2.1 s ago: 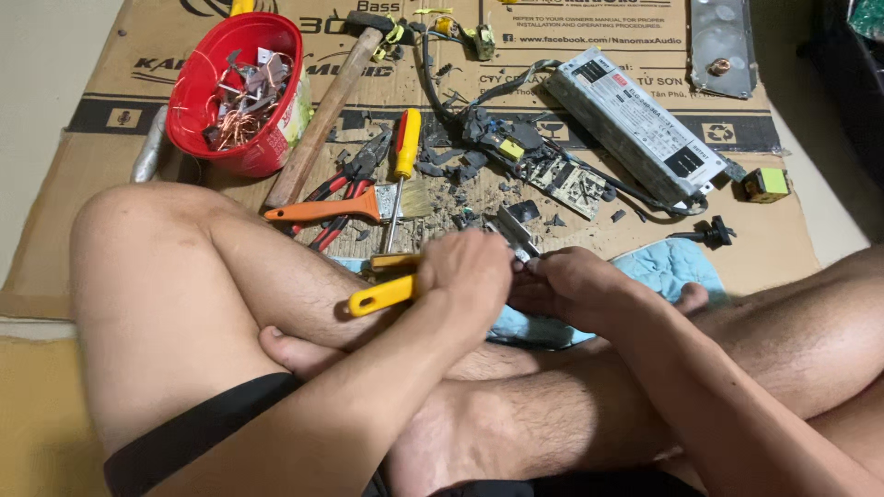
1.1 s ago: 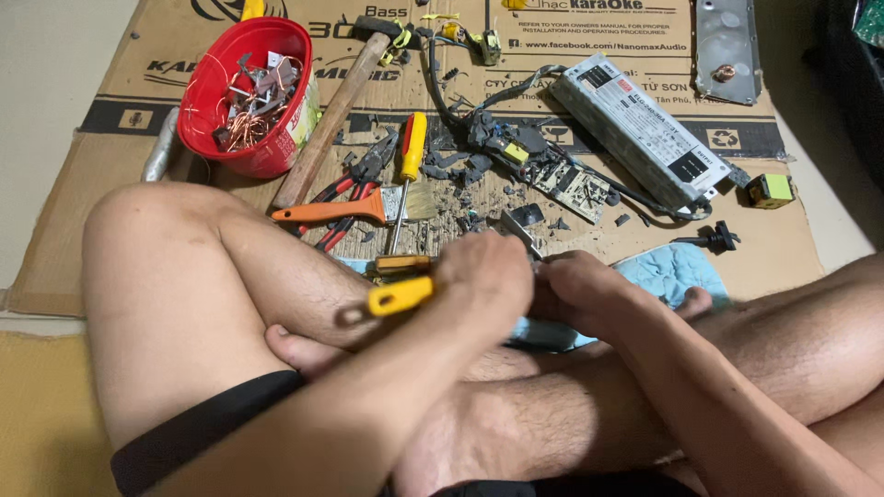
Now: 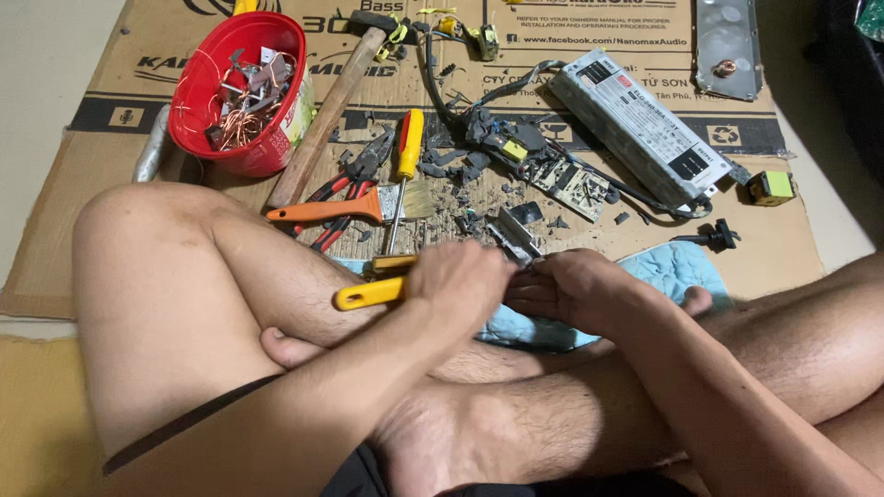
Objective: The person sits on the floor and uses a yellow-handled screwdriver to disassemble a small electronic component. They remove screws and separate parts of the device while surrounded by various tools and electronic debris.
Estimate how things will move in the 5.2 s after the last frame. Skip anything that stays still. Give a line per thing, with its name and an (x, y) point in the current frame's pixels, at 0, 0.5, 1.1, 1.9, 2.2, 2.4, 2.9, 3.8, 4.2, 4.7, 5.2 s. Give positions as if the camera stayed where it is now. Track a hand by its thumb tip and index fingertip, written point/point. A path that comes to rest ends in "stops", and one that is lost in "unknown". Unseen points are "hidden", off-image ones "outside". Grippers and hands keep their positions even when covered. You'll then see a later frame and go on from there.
yellow-handled knife: (380, 291) (362, 270) (349, 262) (456, 211) (467, 198) (490, 197) (506, 189) (572, 188) (563, 187) (388, 281) (536, 179)
small grey metal heat sink plate: (515, 237) (512, 237) (510, 241) (500, 229) (507, 228) (516, 223) (562, 219) (570, 230) (574, 223) (544, 220) (544, 227)
left hand: (504, 278)/(477, 291) (473, 251)/(458, 264) (479, 234)/(448, 253) (457, 219)/(436, 240) (457, 207)/(452, 229) (468, 199)/(476, 224) (533, 173)/(545, 174) (567, 195)/(568, 178) (550, 198)/(559, 177) (524, 197)/(527, 190) (528, 184)/(522, 182)
right hand: (527, 267)/(511, 275) (523, 266)/(503, 278) (524, 266)/(501, 278) (494, 257)/(509, 222) (506, 262)/(518, 231) (515, 248)/(519, 222) (576, 199)/(563, 199) (569, 193)/(547, 217) (558, 205)/(551, 230) (559, 177)/(508, 217) (556, 192)/(535, 214)

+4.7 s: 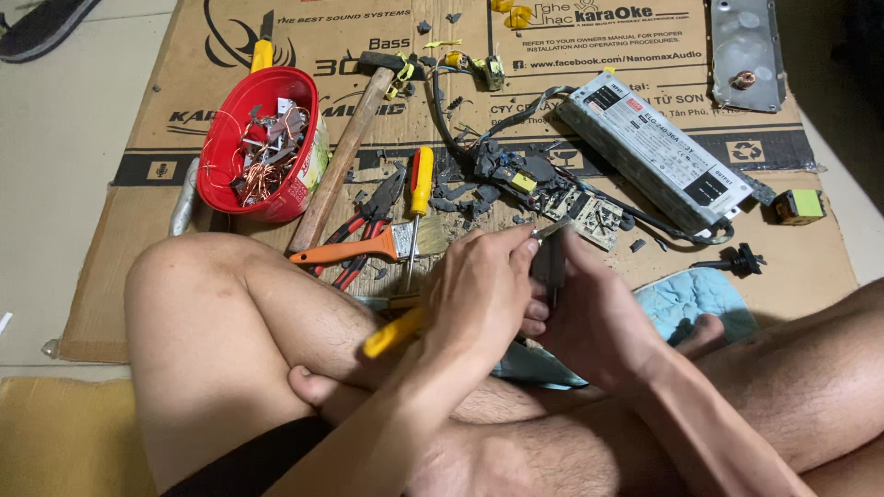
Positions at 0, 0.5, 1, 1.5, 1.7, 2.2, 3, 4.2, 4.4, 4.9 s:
yellow-handled knife: (401, 330) (541, 223) (553, 234) (533, 204) (551, 220) (442, 365) (436, 341) (549, 240) (566, 246) (571, 267)
small grey metal heat sink plate: (551, 264) (554, 267) (550, 272) (546, 260) (545, 262) (548, 258) (583, 267) (565, 236) (589, 236) (591, 273)
left hand: (529, 245)/(534, 233) (532, 231)/(529, 224) (539, 248)/(551, 230) (518, 219)/(522, 217) (541, 232)/(550, 219) (523, 218)/(536, 212) (544, 230)/(560, 218) (522, 240)/(525, 233) (534, 253)/(542, 252) (555, 272)/(562, 283)
right hand: (565, 221)/(516, 261) (564, 232)/(544, 254) (559, 237)/(533, 249) (558, 237)/(527, 239) (560, 237)/(538, 242) (570, 226)/(526, 237) (574, 254)/(559, 255) (581, 226)/(587, 240) (669, 193)/(560, 222) (616, 241)/(590, 250)

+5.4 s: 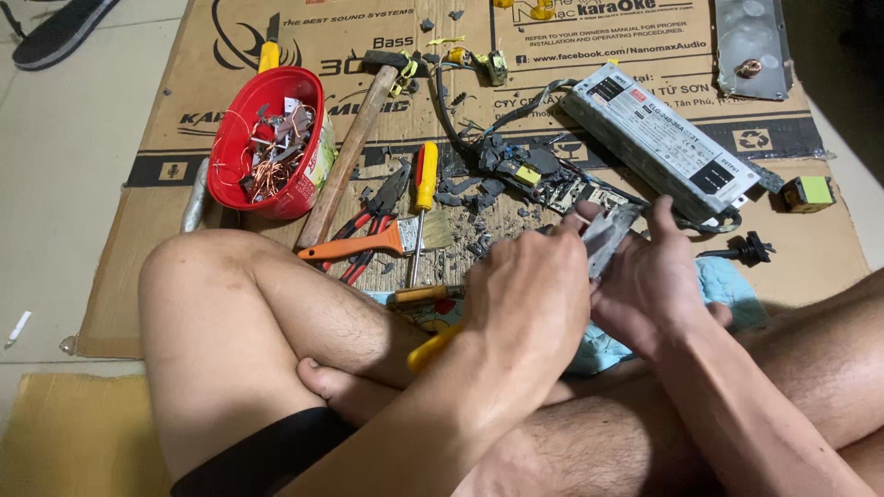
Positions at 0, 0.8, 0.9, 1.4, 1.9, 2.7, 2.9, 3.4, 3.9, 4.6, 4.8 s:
yellow-handled knife: (437, 345) (430, 310) (428, 304) (423, 274) (396, 252) (411, 321) (401, 290) (544, 223) (541, 233) (540, 204) (550, 222)
small grey metal heat sink plate: (606, 239) (590, 251) (580, 258) (584, 263) (580, 264) (593, 256) (599, 257) (567, 258) (559, 256) (576, 245) (573, 255)
left hand: (574, 277)/(565, 273) (561, 266)/(564, 280) (544, 266)/(546, 267) (542, 249)/(550, 272) (521, 241)/(530, 263) (536, 269)/(537, 252) (540, 230)/(551, 225) (529, 208)/(542, 200) (522, 226)/(529, 205) (527, 228)/(530, 235) (531, 245)/(533, 238)
right hand: (667, 202)/(578, 210) (655, 188)/(533, 220) (660, 198)/(553, 243) (617, 209)/(553, 251) (629, 200)/(552, 245) (633, 218)/(576, 229) (612, 227)/(577, 230) (568, 245)/(554, 257) (562, 246)/(557, 242) (575, 236)/(576, 242) (581, 240)/(578, 254)

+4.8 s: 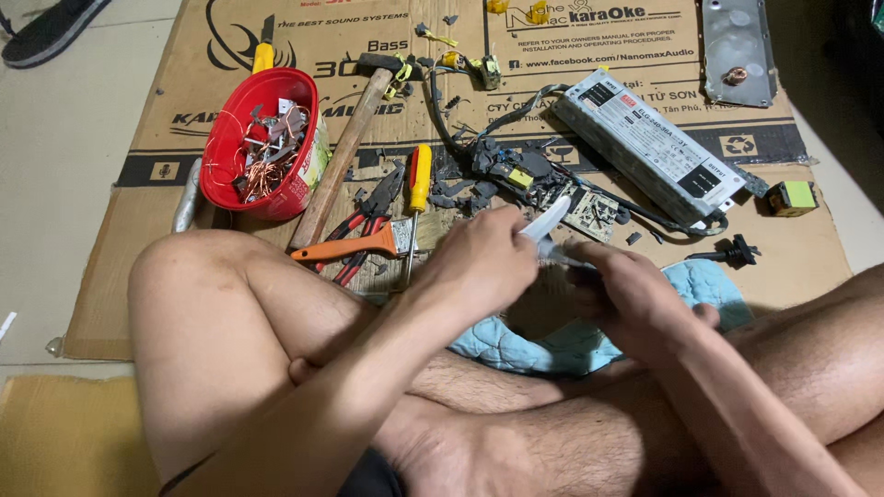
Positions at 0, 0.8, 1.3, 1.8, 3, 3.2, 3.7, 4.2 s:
yellow-handled knife: (541, 224) (380, 238) (386, 229) (392, 228) (367, 231) (337, 244) (395, 300) (386, 285)
small grey metal heat sink plate: (564, 257) (534, 256) (536, 249) (536, 252) (532, 253) (540, 233) (542, 256) (533, 261)
left hand: (522, 245)/(524, 239) (496, 262)/(483, 254) (499, 267)/(483, 268) (504, 267)/(487, 270) (479, 263)/(470, 261) (467, 232)/(450, 233) (520, 265)/(511, 271) (505, 261)/(499, 263)
right hand: (572, 242)/(568, 256) (534, 257)/(555, 233) (532, 251)/(551, 226) (530, 250)/(553, 226) (536, 247)/(551, 225) (546, 231)/(555, 212) (549, 280)/(559, 283) (561, 284)/(560, 285)

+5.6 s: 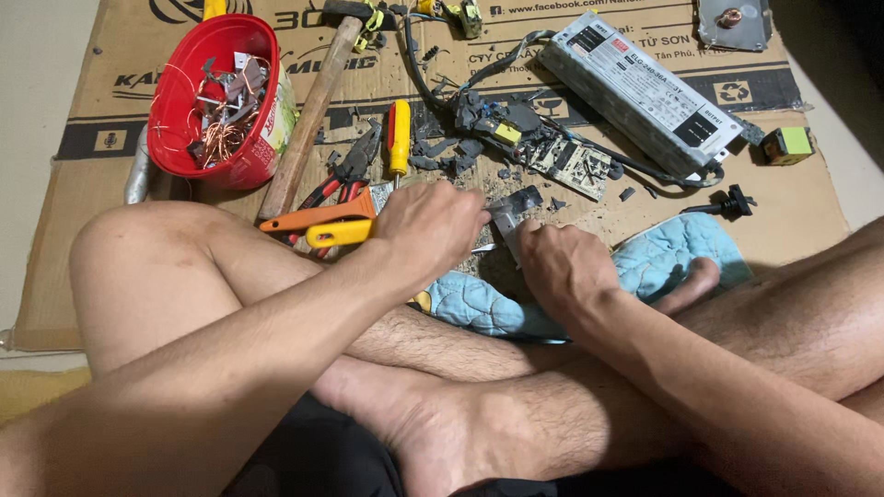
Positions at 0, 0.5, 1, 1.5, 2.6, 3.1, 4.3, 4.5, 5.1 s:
yellow-handled knife: (345, 232) (339, 222) (339, 247) (344, 274) (442, 360) (433, 385) (455, 383) (439, 377) (500, 207)
small grey metal heat sink plate: (507, 228) (506, 233) (508, 235) (508, 234) (498, 234) (498, 237) (500, 234) (502, 232) (533, 236)
left hand: (471, 212)/(468, 217) (446, 217)/(452, 221) (462, 215)/(462, 224) (465, 234)/(462, 236) (479, 227)/(467, 254) (484, 234)/(478, 246) (485, 235)/(486, 247) (483, 233)/(481, 248) (487, 222)/(495, 224)
right hand: (542, 252)/(541, 255) (530, 268)/(535, 235) (510, 256)/(538, 243) (509, 253)/(533, 245) (502, 243)/(510, 261) (503, 240)/(507, 261) (495, 240)/(503, 265) (496, 242)/(504, 265) (532, 232)/(522, 242)

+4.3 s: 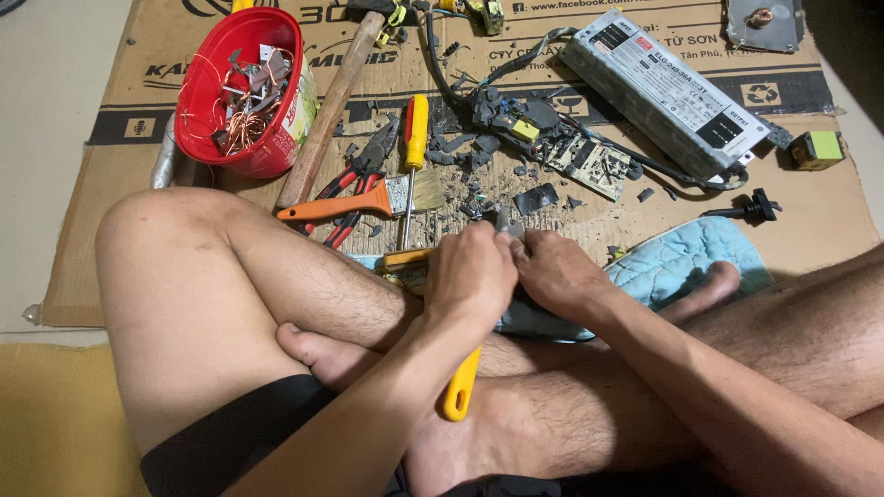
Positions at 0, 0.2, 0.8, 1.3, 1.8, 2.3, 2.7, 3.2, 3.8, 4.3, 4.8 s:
yellow-handled knife: (463, 378) (447, 371) (515, 204) (376, 246) (377, 239) (374, 252) (383, 246) (379, 244) (376, 254) (368, 262) (493, 208)
small grey metal heat sink plate: (514, 232) (517, 230) (548, 235) (545, 233) (548, 232) (547, 233) (544, 236) (541, 235) (537, 234) (534, 235) (532, 208)
left hand: (499, 232)/(499, 244) (498, 229)/(495, 245) (501, 219)/(509, 221) (499, 222)/(498, 230) (491, 229)/(498, 229) (476, 230)/(488, 231) (488, 230)/(503, 230) (490, 228)/(498, 226) (488, 243)/(491, 240) (484, 236)/(486, 243) (481, 208)/(474, 223)
right hand: (509, 238)/(516, 263) (510, 240)/(517, 263) (547, 230)/(537, 241) (540, 220)/(528, 234) (550, 217)/(536, 233) (557, 214)/(538, 226) (555, 214)/(547, 223) (553, 215)/(545, 224) (551, 215)/(551, 222) (532, 223)/(528, 230) (552, 242)/(547, 213)

